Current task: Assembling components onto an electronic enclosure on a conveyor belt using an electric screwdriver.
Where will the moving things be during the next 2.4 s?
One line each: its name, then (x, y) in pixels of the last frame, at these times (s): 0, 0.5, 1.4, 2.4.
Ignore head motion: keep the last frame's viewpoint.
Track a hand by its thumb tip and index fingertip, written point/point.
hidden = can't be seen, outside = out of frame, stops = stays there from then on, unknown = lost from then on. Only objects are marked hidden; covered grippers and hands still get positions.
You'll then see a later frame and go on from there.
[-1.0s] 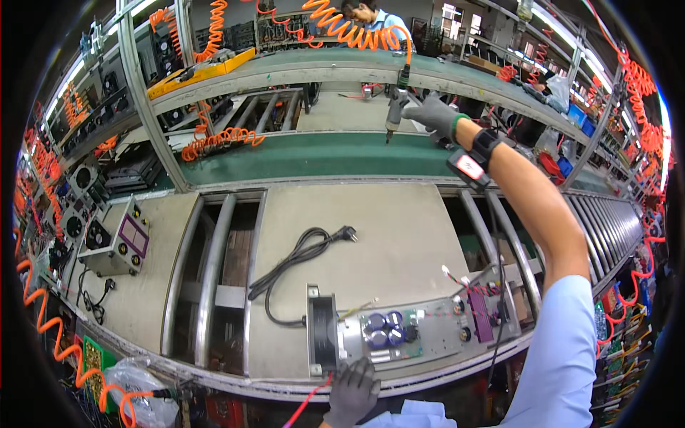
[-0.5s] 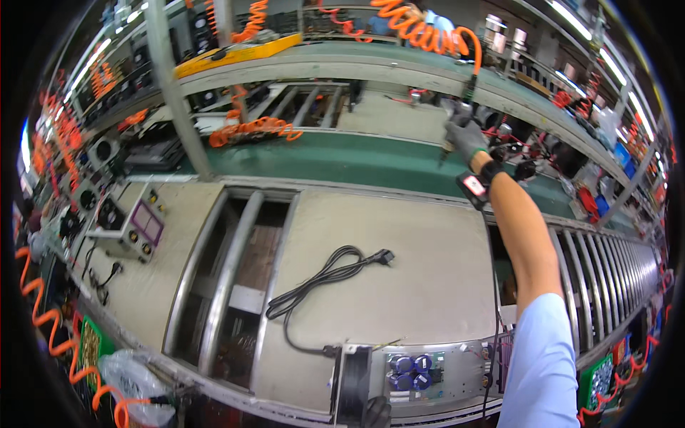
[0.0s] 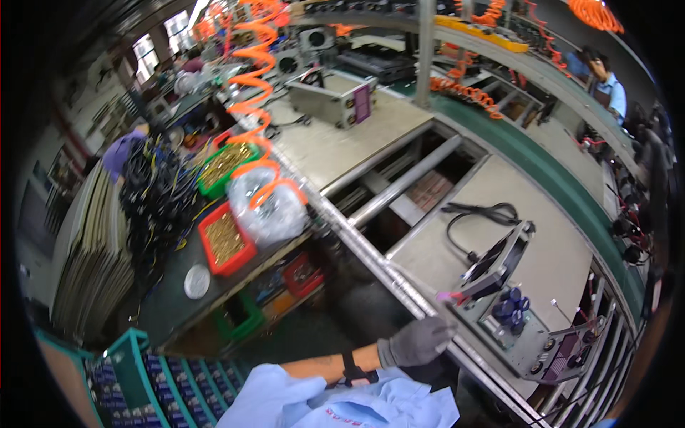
gray pistol-grip power screwdriver with orange coiled hose: (599, 231) (544, 349) (398, 362) (542, 358)
left hand: (443, 341)/(452, 331) (280, 257)/(281, 251) (407, 244)/(413, 235) (207, 230)/(207, 226)
right hand: (647, 140)/(645, 143) (555, 333)/(571, 315) (378, 364)/(382, 341) (525, 351)/(538, 341)

